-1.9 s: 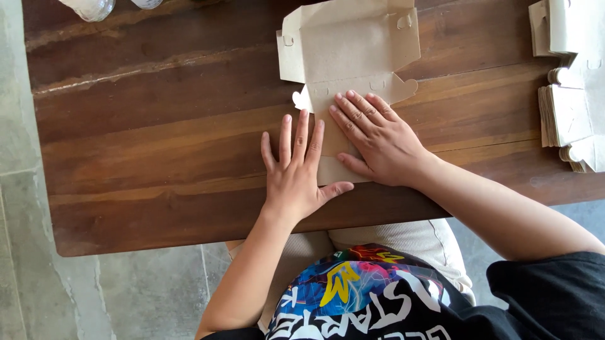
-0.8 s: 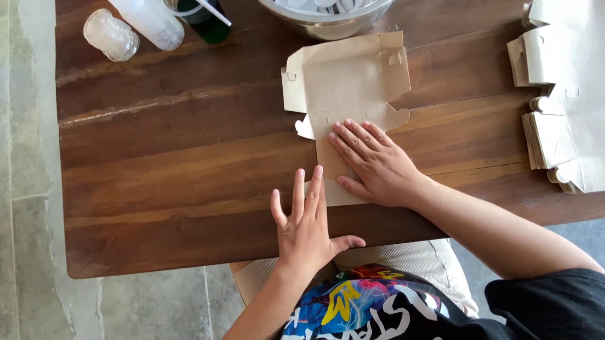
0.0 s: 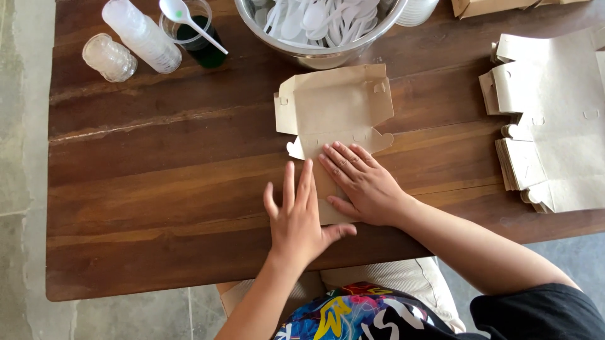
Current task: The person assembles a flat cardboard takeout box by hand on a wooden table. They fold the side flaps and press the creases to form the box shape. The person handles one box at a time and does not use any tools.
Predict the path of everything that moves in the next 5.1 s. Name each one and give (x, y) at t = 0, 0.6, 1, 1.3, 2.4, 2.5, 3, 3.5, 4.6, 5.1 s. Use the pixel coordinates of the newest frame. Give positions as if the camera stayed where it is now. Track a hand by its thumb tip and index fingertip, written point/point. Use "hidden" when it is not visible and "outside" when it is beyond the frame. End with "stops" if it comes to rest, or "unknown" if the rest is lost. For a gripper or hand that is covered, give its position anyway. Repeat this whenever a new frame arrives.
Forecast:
left hand: (358, 237)/(312, 172) (355, 251)/(311, 188) (355, 243)/(310, 181) (356, 242)/(311, 182) (357, 246)/(309, 181) (358, 254)/(310, 190) (360, 240)/(310, 176) (353, 227)/(308, 163) (314, 233)/(313, 220) (346, 237)/(310, 186)
right hand: (328, 202)/(322, 158) (328, 201)/(322, 158) (328, 201)/(322, 158) (328, 202)/(321, 159) (329, 203)/(322, 159) (329, 203)/(322, 159) (329, 203)/(322, 160) (327, 202)/(320, 159) (319, 213)/(317, 159) (320, 211)/(316, 166)

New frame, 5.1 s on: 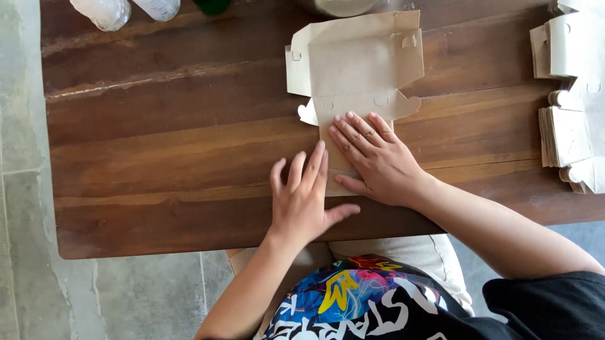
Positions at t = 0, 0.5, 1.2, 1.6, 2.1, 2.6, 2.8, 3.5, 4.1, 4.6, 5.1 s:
left hand: (361, 209)/(324, 153) (360, 264)/(325, 197) (367, 227)/(331, 165) (367, 221)/(331, 160) (369, 256)/(330, 190) (370, 195)/(333, 135) (368, 251)/(332, 184) (366, 244)/(331, 178) (369, 216)/(330, 151) (367, 203)/(330, 142) (367, 245)/(330, 179)

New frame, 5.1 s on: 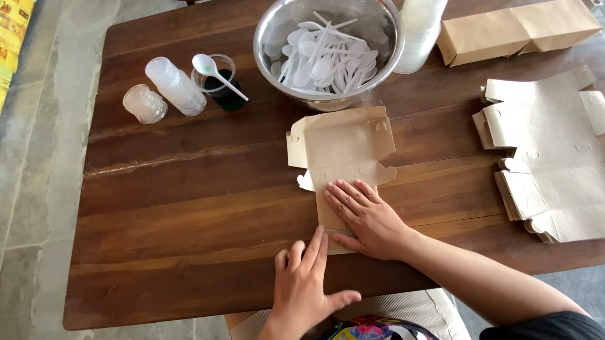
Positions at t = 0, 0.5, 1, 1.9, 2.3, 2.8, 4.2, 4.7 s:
left hand: (362, 295)/(325, 235) (361, 282)/(326, 229) (358, 241)/(320, 198) (364, 262)/(324, 213) (359, 263)/(322, 215) (362, 299)/(323, 245) (362, 285)/(323, 232) (362, 273)/(321, 219)

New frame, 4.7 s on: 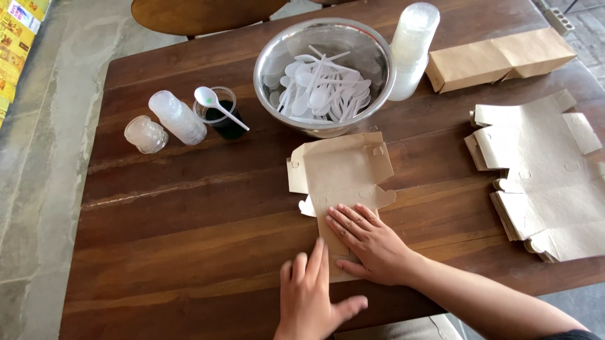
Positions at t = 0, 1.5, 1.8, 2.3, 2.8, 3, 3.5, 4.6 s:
left hand: (368, 300)/(324, 245) (325, 243)/(319, 209) (361, 256)/(346, 210) (379, 260)/(367, 210) (373, 252)/(362, 196) (383, 252)/(368, 200) (382, 252)/(365, 201) (377, 259)/(366, 204)
right hand: (337, 265)/(326, 219) (334, 264)/(327, 213) (346, 265)/(338, 205) (400, 218)/(407, 187) (369, 232)/(366, 206) (382, 207)/(376, 197) (382, 251)/(387, 252) (392, 285)/(394, 286)

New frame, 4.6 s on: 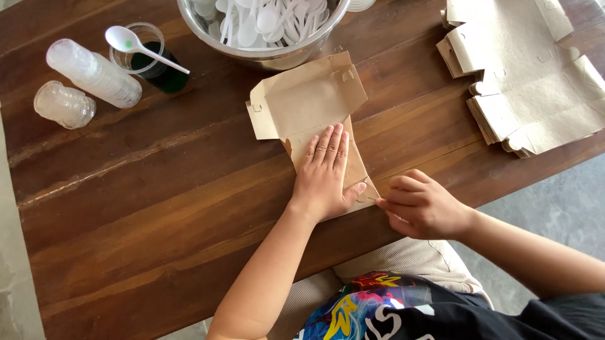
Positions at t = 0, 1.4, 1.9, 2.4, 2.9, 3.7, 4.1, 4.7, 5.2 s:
right hand: (384, 211)/(386, 211) (364, 154)/(373, 159) (361, 142)/(374, 147) (387, 201)/(389, 202) (352, 131)/(370, 140) (353, 145)/(371, 152) (378, 184)/(389, 189) (383, 201)/(397, 206) (360, 129)/(375, 135)

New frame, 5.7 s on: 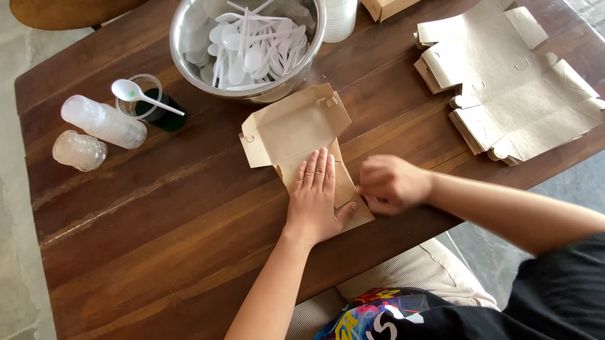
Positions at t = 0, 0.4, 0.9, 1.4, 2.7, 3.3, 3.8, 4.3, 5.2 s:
left hand: (356, 210)/(329, 159) (356, 209)/(331, 160) (356, 209)/(330, 159) (356, 209)/(330, 158) (354, 209)/(330, 158) (355, 208)/(331, 159) (355, 208)/(330, 157) (356, 208)/(329, 157) (288, 209)/(291, 192)
right hand: (362, 193)/(375, 197) (351, 177)/(367, 180) (354, 176)/(366, 181) (373, 227)/(387, 228) (351, 199)/(369, 201) (335, 157)/(356, 157) (345, 169)/(359, 169) (355, 205)/(367, 203) (315, 189)/(307, 158)

